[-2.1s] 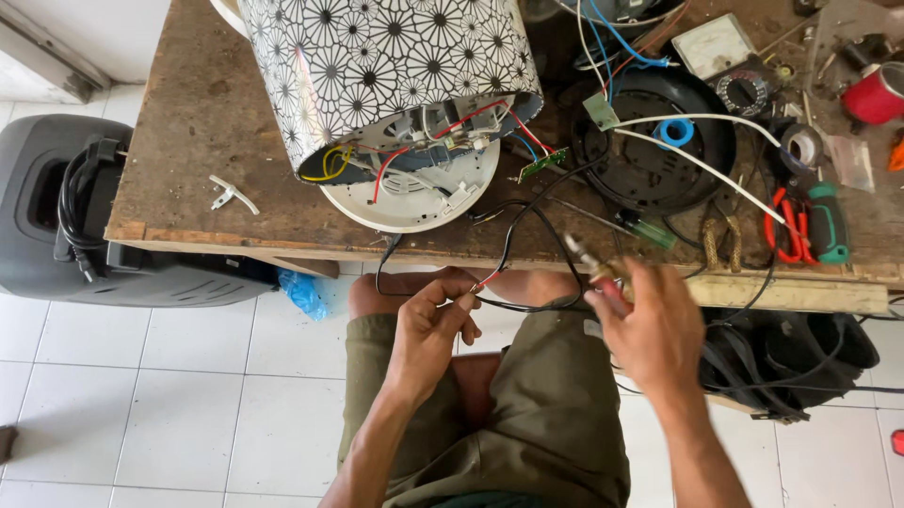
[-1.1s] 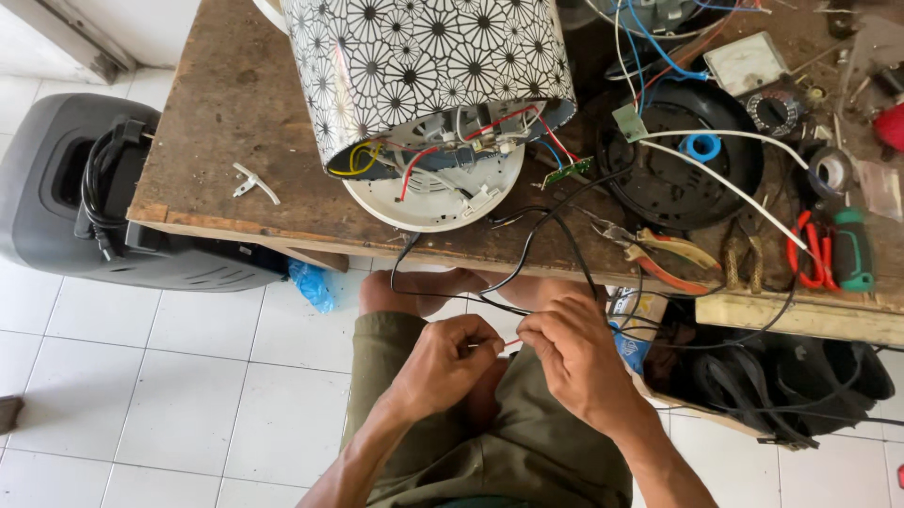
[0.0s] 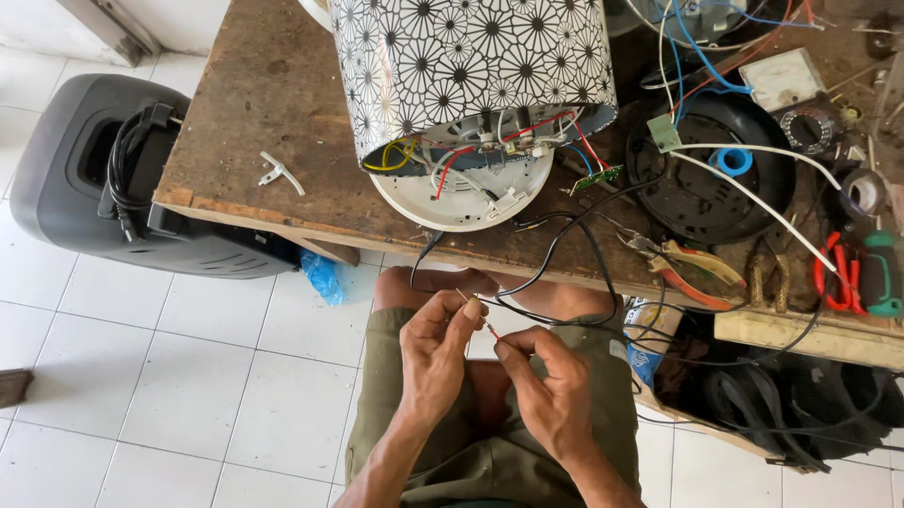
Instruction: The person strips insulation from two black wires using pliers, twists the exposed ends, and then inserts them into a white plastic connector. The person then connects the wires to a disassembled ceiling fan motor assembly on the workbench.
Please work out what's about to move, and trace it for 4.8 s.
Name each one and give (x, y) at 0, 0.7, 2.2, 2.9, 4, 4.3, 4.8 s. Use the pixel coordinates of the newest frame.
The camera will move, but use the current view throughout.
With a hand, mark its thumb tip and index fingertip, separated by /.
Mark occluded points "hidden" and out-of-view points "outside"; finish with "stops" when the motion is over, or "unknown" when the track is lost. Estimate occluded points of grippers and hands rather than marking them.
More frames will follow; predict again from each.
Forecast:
small thermal fuse with red wire lead: (480, 317) (422, 252) (421, 233) (469, 265) (485, 291) (452, 299) (468, 307)
white insulating sleeve: (284, 172) (284, 172) (284, 172) (279, 171) (295, 216) (373, 251) (422, 263)
small metal clip: (270, 176) (270, 176) (270, 176) hidden (308, 216) (385, 235) (435, 247)
left hand: (475, 303)/(477, 319) (414, 266)/(423, 255) (431, 238)/(436, 229) (313, 170)/(271, 166) (304, 229)/(307, 205) (383, 258)/(379, 231) (431, 267)/(427, 240)
right hand: (502, 347)/(504, 357) (479, 238)/(468, 243) (479, 226)/(473, 219) (475, 283)/(471, 277) (494, 297)/(491, 293) (468, 315)/(468, 324) (478, 313)/(478, 324)

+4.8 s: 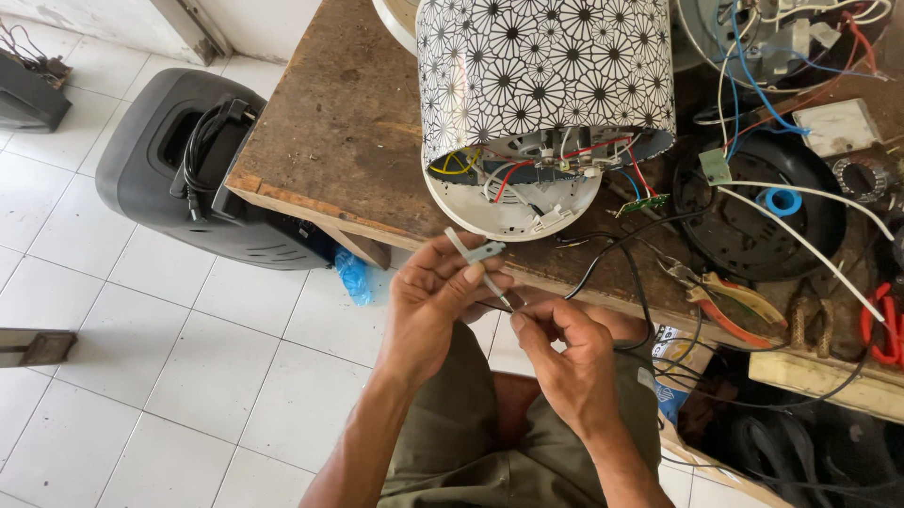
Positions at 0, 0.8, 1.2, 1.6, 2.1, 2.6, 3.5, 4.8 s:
small thermal fuse with red wire lead: (511, 312) (521, 312) (520, 312) (520, 313) (542, 315) (556, 256) (556, 256) (542, 316)
white insulating sleeve: (475, 264) (496, 270) (495, 269) (501, 269) (489, 262) (540, 280) (497, 283) (487, 270)
small metal clip: (486, 251) (509, 263) (509, 266) (515, 266) (502, 263) (540, 297) (563, 246) (561, 258)
left hand: (481, 269)/(479, 244) (504, 287)/(505, 264) (505, 289)/(505, 263) (511, 290)/(512, 269) (490, 275)/(500, 263) (534, 302)/(538, 289) (492, 292)/(498, 289) (485, 277)/(486, 277)
right hand: (519, 319)/(518, 330) (525, 318)/(521, 320) (522, 321)/(520, 326) (525, 320)/(522, 329) (564, 313)/(559, 310) (544, 306)/(538, 291) (573, 260)/(575, 253) (560, 335)/(553, 329)

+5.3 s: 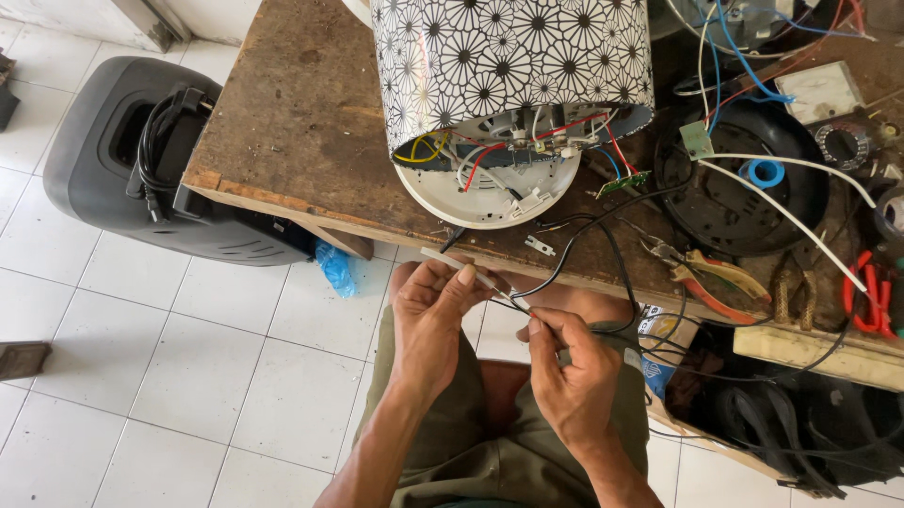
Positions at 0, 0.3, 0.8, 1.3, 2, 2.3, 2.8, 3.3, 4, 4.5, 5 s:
white insulating sleeve: (460, 267) (479, 276) (485, 279) (484, 285) stops
left hand: (472, 271)/(471, 277) (493, 284)/(491, 290) (503, 293)/(493, 297) (501, 293)/(504, 283) (498, 297)/(501, 285) (494, 294)/(496, 287) (499, 294)/(499, 289) (500, 293)/(502, 292) (501, 296)/(504, 287) (493, 294)/(497, 283) (489, 289)/(491, 280)
right hand: (539, 321)/(531, 316) (525, 317)/(520, 315) (526, 316)/(524, 323) (522, 324)/(518, 332) (522, 328)/(516, 334) (517, 325)/(513, 321) (521, 323)/(520, 318) (524, 320)/(523, 320) (529, 327)/(526, 316) (529, 326)/(527, 325) (533, 326)/(531, 325)

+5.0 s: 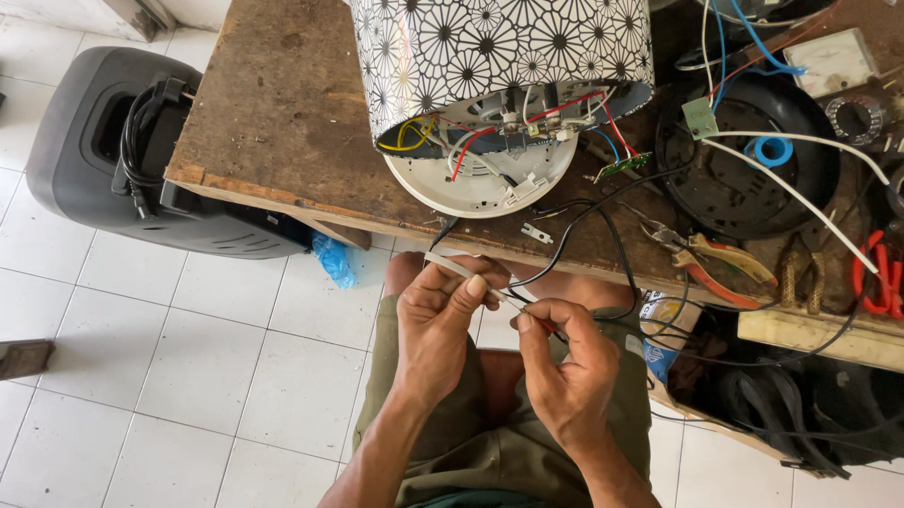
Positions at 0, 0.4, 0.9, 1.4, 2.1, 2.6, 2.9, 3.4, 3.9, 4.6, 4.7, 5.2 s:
small thermal fuse with red wire lead: (520, 312) (512, 311) (519, 305) (507, 313) (517, 341) (564, 260) (574, 256) (551, 264) (542, 279) (551, 295) (552, 295) (536, 295)
white insulating sleeve: (470, 277) (474, 280) (477, 285) (475, 279) (443, 256) (510, 301) (513, 301) (512, 301) (516, 304) stops
left hand: (482, 281)/(484, 271) (502, 298)/(503, 288) (484, 283)/(494, 277) (482, 276)/(494, 277) (447, 262)/(469, 253) (509, 309)/(512, 303) (513, 309)/(517, 302) (515, 308)/(522, 300) (513, 312)/(522, 310) (507, 312)/(524, 334) (507, 313)/(522, 331) (513, 313)/(522, 318)
right hand: (529, 319)/(526, 317) (518, 316)/(516, 317) (527, 315)/(525, 316) (508, 318)/(505, 319) (518, 325)/(517, 329) (555, 268)/(562, 272) (564, 261)/(570, 268) (533, 277)/(537, 280) (546, 274)/(540, 276) (553, 295)/(544, 296) (549, 296)/(542, 295) (536, 287)/(535, 300)

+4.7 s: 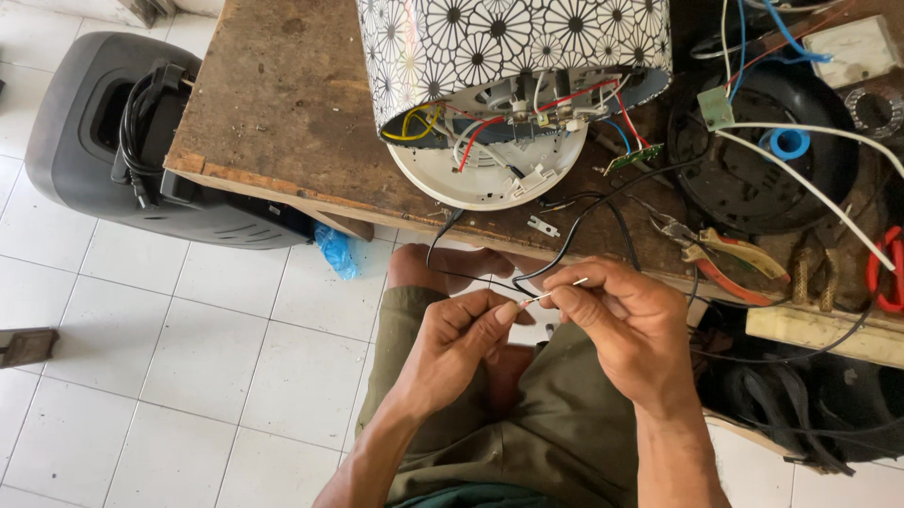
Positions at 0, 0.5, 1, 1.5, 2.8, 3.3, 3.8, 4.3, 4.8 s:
small thermal fuse with red wire lead: (557, 291) (541, 291) (529, 293) (498, 272) (477, 202) (489, 198) (495, 198) stops
white insulating sleeve: (520, 306) (524, 301) (519, 301) (491, 284) (470, 210) hidden hidden hidden hidden
left hand: (511, 308)/(525, 327) (516, 308)/(526, 314) (516, 307)/(528, 304) (493, 290)/(505, 277) (490, 215)/(490, 207) (489, 211)/(495, 204) (476, 205)/(483, 198) (495, 203)/(498, 200) (487, 214)/(495, 204)
right hand: (554, 292)/(546, 290) (541, 282)/(540, 296) (530, 284)/(533, 291) (531, 268)/(518, 263) (485, 177)/(489, 180) (496, 188)/(492, 179) (496, 191)/(488, 180) (508, 187)/(511, 166) (507, 205)/(506, 201)

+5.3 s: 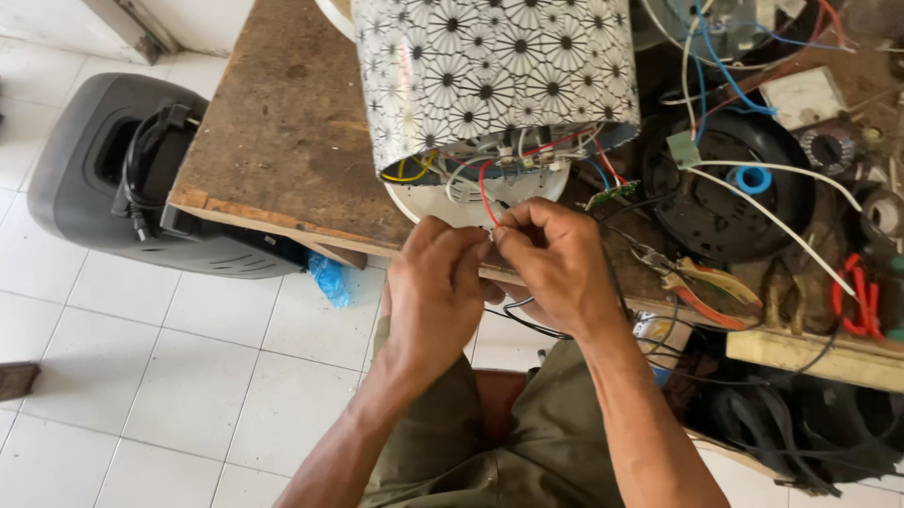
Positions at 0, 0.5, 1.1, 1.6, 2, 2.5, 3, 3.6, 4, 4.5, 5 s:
small thermal fuse with red wire lead: (492, 234) (495, 235) (494, 235) (485, 241) (483, 238) (478, 239) (466, 236) (468, 236) stops
worn brown-handled pliers: (783, 294) (783, 294) (783, 294) (783, 294) (783, 294) (783, 294) (783, 294) (812, 304) (674, 304) (504, 261) (504, 258)
left hand: (486, 249)/(490, 242) (494, 259)/(490, 242) (486, 245)/(489, 240) (481, 245)/(487, 231) (479, 246)/(490, 237) (477, 247)/(489, 228) (468, 248)/(473, 227) (462, 246)/(464, 240) (469, 248)/(475, 241) (470, 248)/(475, 235) (464, 245)/(471, 231)
right hand: (500, 239)/(494, 243) (507, 237)/(497, 242) (503, 238)/(497, 237) (493, 217)/(491, 219) (495, 216)/(496, 212) (618, 273)/(620, 264) (751, 308)/(758, 307) (819, 311)/(817, 330) (646, 317)/(630, 304) (503, 273)/(500, 239) (499, 266)/(505, 243)

